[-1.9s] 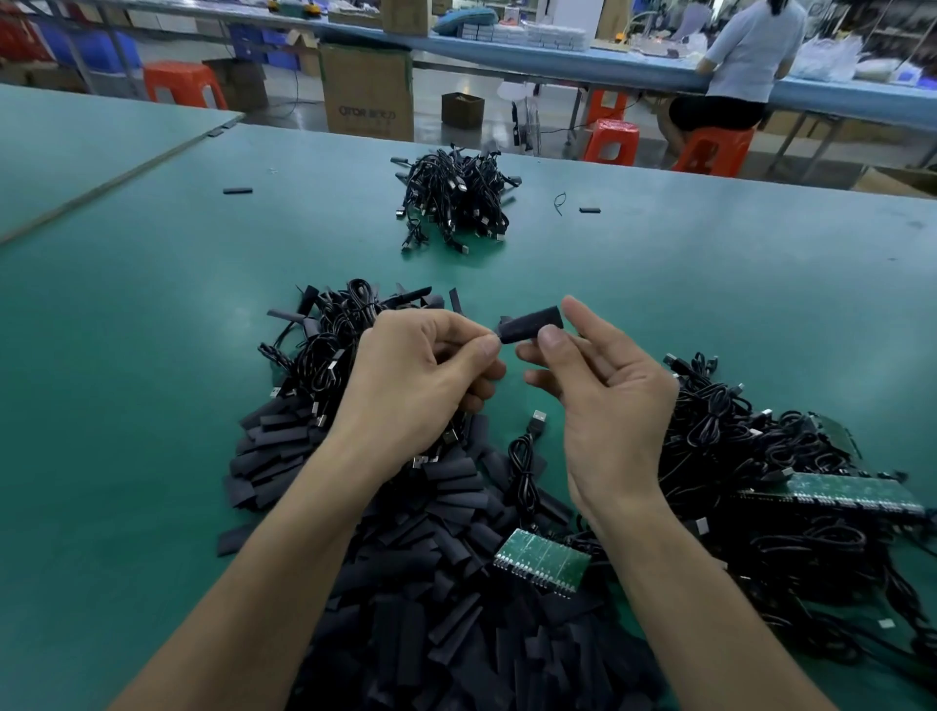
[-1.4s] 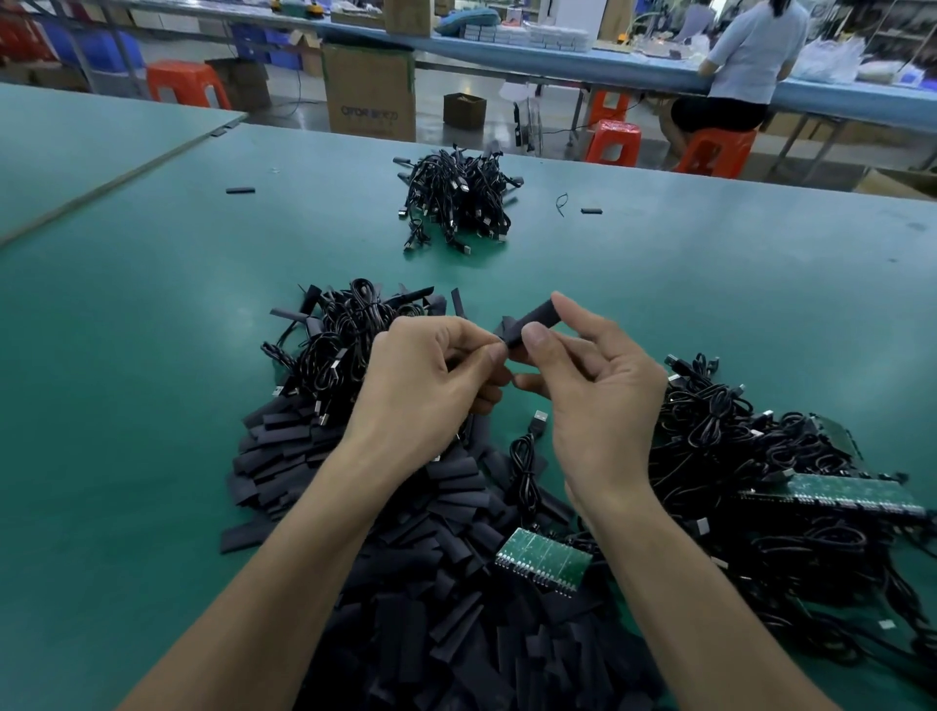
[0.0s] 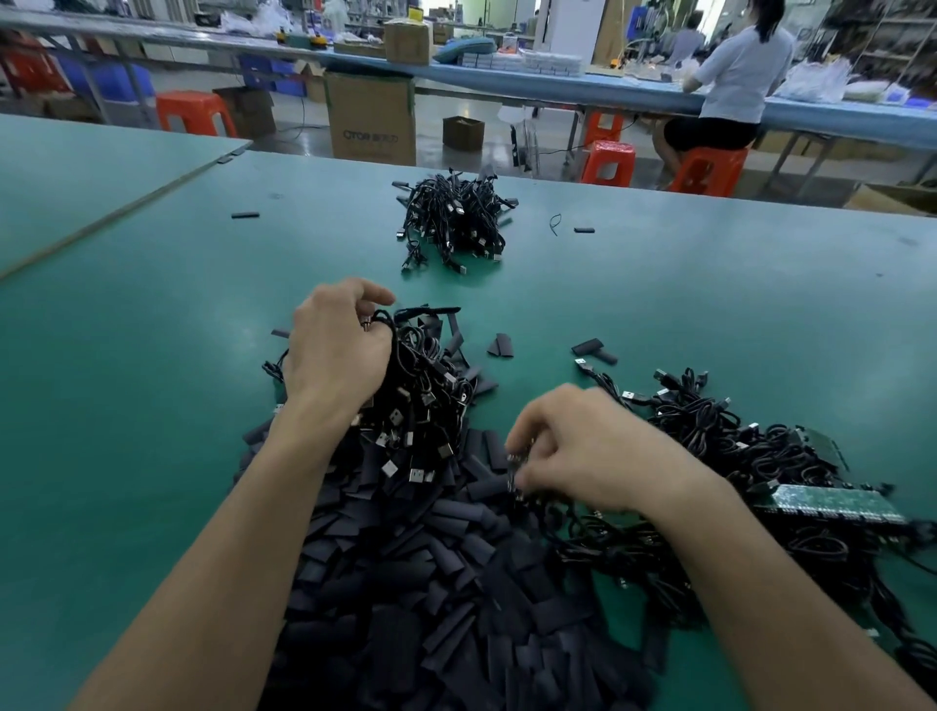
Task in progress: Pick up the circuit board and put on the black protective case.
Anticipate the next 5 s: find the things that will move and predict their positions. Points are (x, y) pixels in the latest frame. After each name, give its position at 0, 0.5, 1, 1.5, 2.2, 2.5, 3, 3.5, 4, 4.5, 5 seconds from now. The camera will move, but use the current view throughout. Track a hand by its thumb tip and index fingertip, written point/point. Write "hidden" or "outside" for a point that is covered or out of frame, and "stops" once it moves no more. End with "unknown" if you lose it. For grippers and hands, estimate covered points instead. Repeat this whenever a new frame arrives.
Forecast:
green circuit board panel with cables: (518, 476) (564, 353) (533, 244) (513, 331) (508, 339) (511, 333) (512, 350) (502, 384) stops
small circuit board with black cable: hidden hidden hidden hidden hidden hidden (417, 268) (419, 253) (458, 289) (501, 332) (510, 343)
left hand: (370, 321)/(392, 292) (551, 365)/(533, 354) (508, 263)/(500, 270) (508, 339)/(488, 342) (501, 353)/(480, 355) (505, 353)/(488, 356) (441, 274)/(446, 298) (397, 258)/(425, 240) (440, 307)/(446, 299) (473, 339)/(491, 326) (481, 351)/(495, 339)
right hand: (516, 478)/(505, 456) (549, 337)/(570, 319) (535, 235)/(544, 223) (514, 322)/(522, 326) (499, 332)/(497, 343) (507, 332)/(488, 342) (527, 359)/(550, 346) (489, 470)/(450, 462) (469, 474)/(467, 461) (543, 342)/(535, 320) (536, 350)/(540, 330)

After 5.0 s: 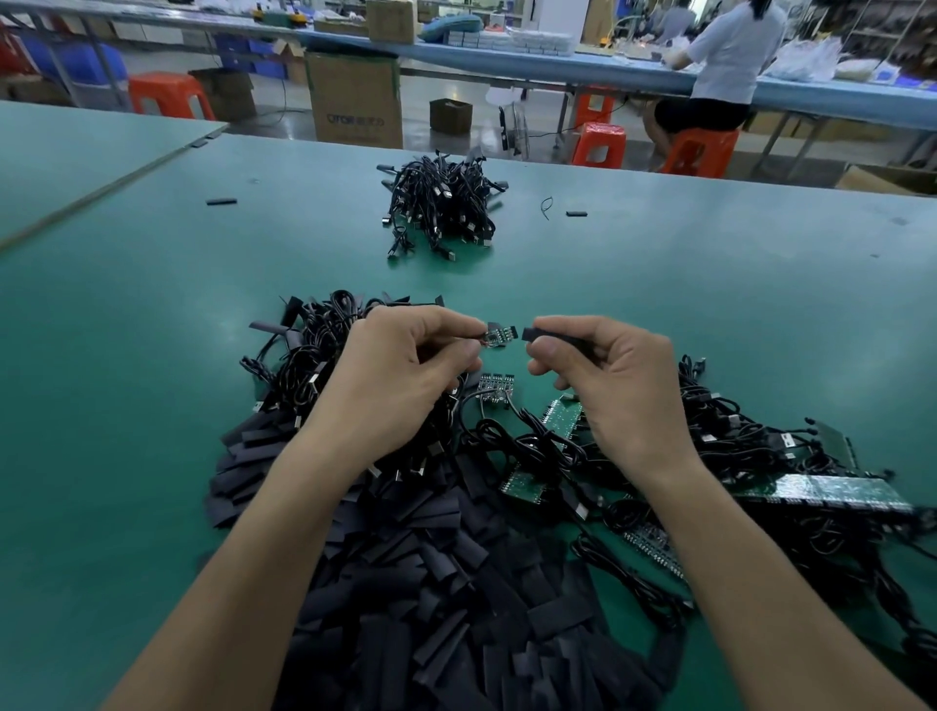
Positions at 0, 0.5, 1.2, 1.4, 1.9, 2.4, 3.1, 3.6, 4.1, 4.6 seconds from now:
green circuit board panel with cables: (495, 388) (495, 388) (495, 388) (495, 388) (495, 388) (495, 388) (495, 388) (495, 388) (495, 388) (484, 366)
small circuit board with black cable: (501, 334) (502, 335) (496, 365) (503, 360) (502, 356) (503, 361) (498, 341) (508, 327) (360, 218) hidden
black protective sleeve: (553, 340) (547, 341) (533, 364) (534, 360) (536, 358) (535, 362) (519, 325) (534, 304) (353, 205) hidden
left hand: (470, 343)/(485, 330) (472, 346)/(487, 335) (489, 366)/(477, 348) (497, 364)/(471, 361) (492, 359)/(484, 372) (495, 367)/(490, 377) (489, 355)/(494, 366) (517, 380)/(502, 353) (392, 271)/(380, 260) (407, 301)/(342, 260)
right hand: (528, 341)/(532, 319) (520, 351)/(529, 315) (508, 378)/(502, 347) (514, 368)/(511, 346) (516, 370)/(513, 335) (517, 370)/(514, 344) (519, 334)/(537, 283) (534, 300)/(549, 275) (524, 350)/(524, 332) (481, 371)/(509, 388)

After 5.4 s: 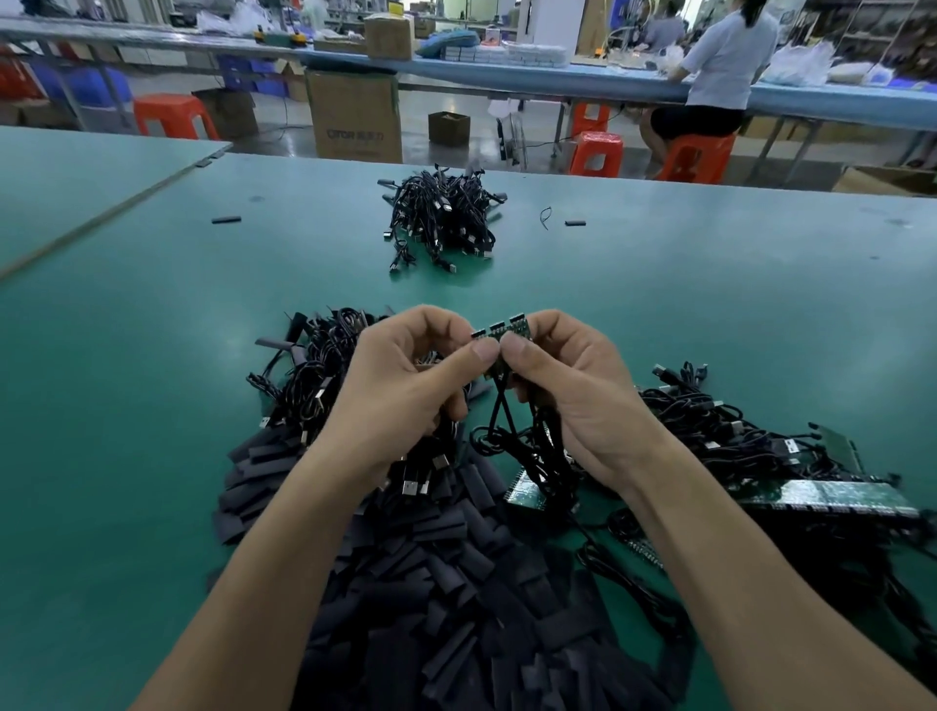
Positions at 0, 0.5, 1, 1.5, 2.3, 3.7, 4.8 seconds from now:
green circuit board panel with cables: (502, 333) (515, 345) (574, 344) (711, 327) hidden hidden hidden
small circuit board with black cable: hidden hidden (420, 295) (363, 275) (371, 273) (402, 304) hidden
left hand: (498, 342)/(472, 346) (502, 351)/(497, 361) (434, 294)/(444, 308) (374, 270)/(376, 280) (392, 267)/(392, 280) (429, 288)/(421, 299) (309, 256)/(333, 265)
right hand: (506, 347)/(513, 346) (513, 357)/(496, 363) (561, 344)/(575, 356) (698, 319)/(696, 334) (485, 477)/(489, 451) (515, 424)/(505, 409) (416, 476)/(447, 482)

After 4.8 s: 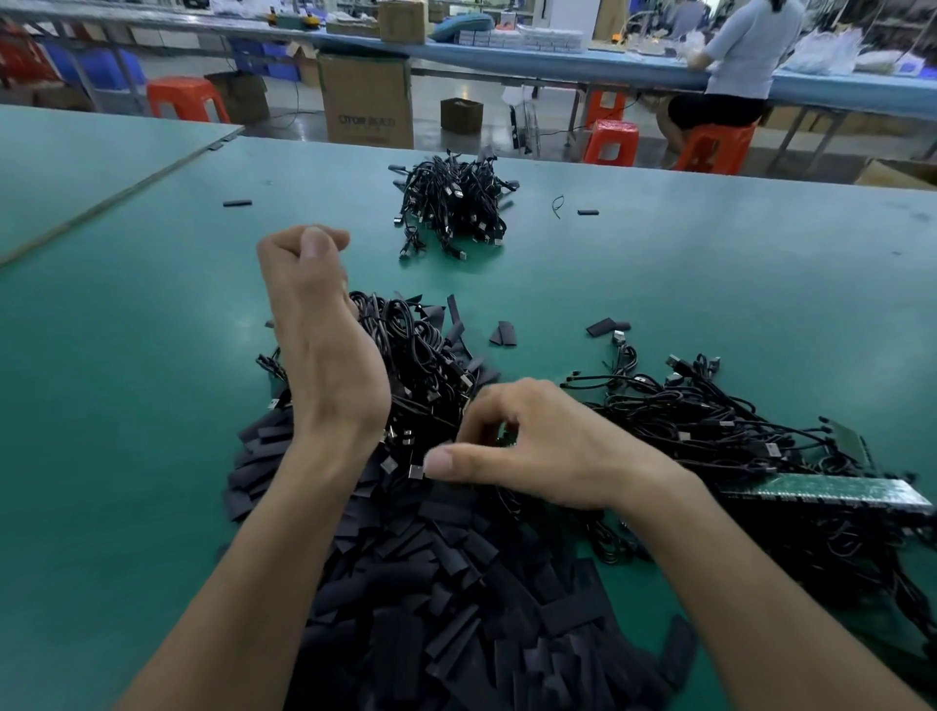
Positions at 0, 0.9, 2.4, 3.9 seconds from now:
small circuit board with black cable: hidden (392, 241) (504, 321) (514, 333)
left hand: (321, 234)/(344, 244) (397, 256)/(399, 258) (483, 322)/(493, 311) (494, 341)/(506, 325)
right hand: (424, 458)/(454, 466) (444, 442)/(433, 434) (537, 323)/(548, 305) (543, 335)/(537, 322)

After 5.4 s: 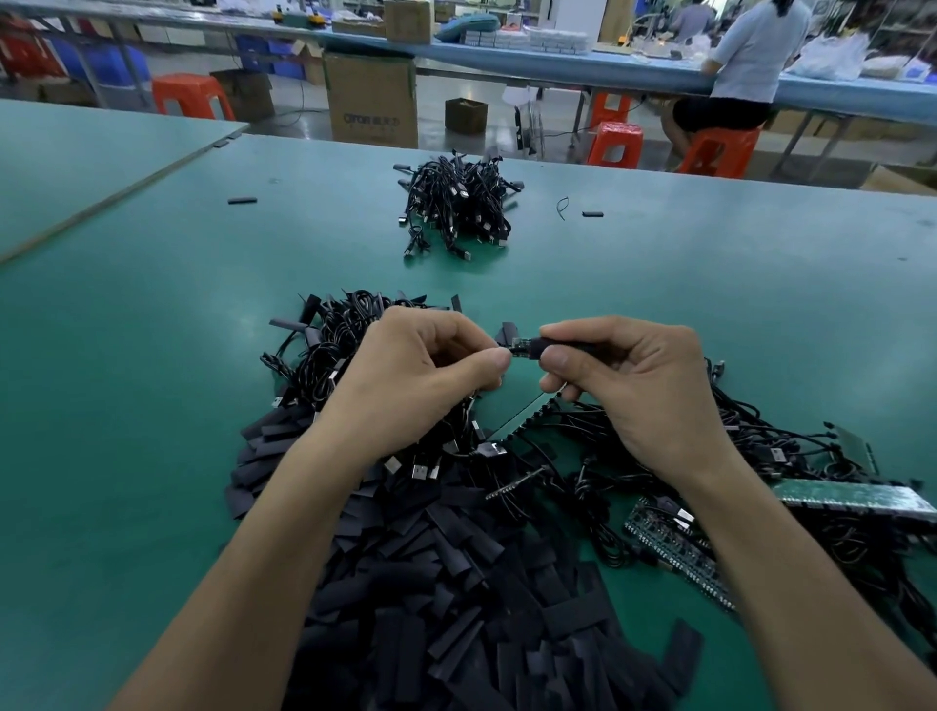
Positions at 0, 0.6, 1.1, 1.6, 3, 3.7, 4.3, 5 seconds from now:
green circuit board panel with cables: (514, 482) (514, 482) (514, 482) (514, 482) (501, 519) (543, 459) (526, 378) (525, 329)
small circuit board with black cable: (521, 347) (519, 357) (513, 348) (523, 343) (396, 314) hidden hidden hidden
black protective sleeve: (564, 349) (554, 358) (544, 331) (543, 315) hidden hidden hidden hidden
left hand: (505, 354)/(503, 368) (505, 361)/(500, 380) (507, 355)/(511, 373) (520, 352)/(525, 361) (416, 308)/(395, 289) (536, 371)/(523, 363) (490, 328)/(478, 356) (519, 328)/(510, 326)
right hand: (540, 354)/(540, 330) (533, 361)/(531, 340) (548, 327)/(566, 291) (541, 312)/(558, 268) (471, 452)/(488, 434) (590, 265)/(598, 265) (486, 421)/(479, 334) (519, 346)/(528, 336)

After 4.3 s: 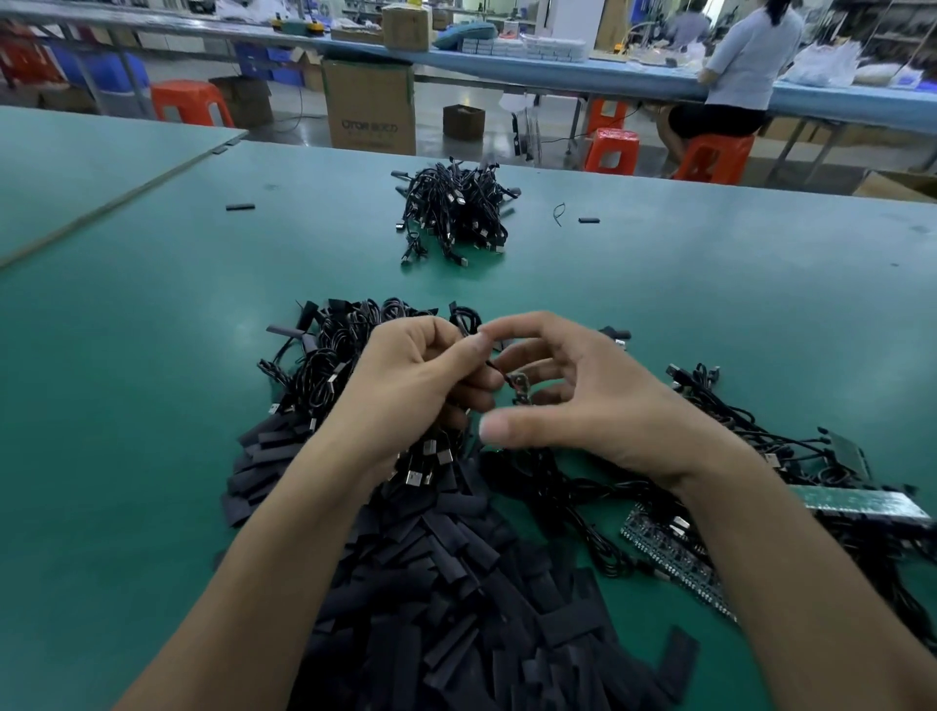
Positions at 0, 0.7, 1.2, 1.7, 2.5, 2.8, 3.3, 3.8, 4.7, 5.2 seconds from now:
green circuit board panel with cables: (520, 387) (518, 338) (506, 346) (543, 347) hidden hidden hidden hidden hidden hidden
small circuit board with black cable: hidden hidden hidden (420, 270) (448, 286) (460, 294) (482, 311) (493, 321) (506, 335) (509, 339)
black protective sleeve: hidden hidden hidden hidden hidden hidden (506, 376) (523, 364) (557, 339) (556, 340)
left hand: (485, 336)/(473, 364) (513, 336)/(504, 335) (503, 344)/(499, 354) (430, 271)/(461, 301) (437, 309)/(447, 255) (455, 313)/(444, 304) (466, 321)/(467, 313) (475, 331)/(474, 324) (488, 344)/(485, 336) (495, 347)/(492, 347)
right hand: (481, 429)/(474, 342) (514, 354)/(523, 344) (514, 348)/(509, 352) (531, 343)/(542, 347) (463, 481)/(468, 471) (479, 559)/(499, 518) (514, 399)/(531, 390) (523, 350)/(532, 350) (542, 343)/(542, 323) (541, 337)/(542, 327)

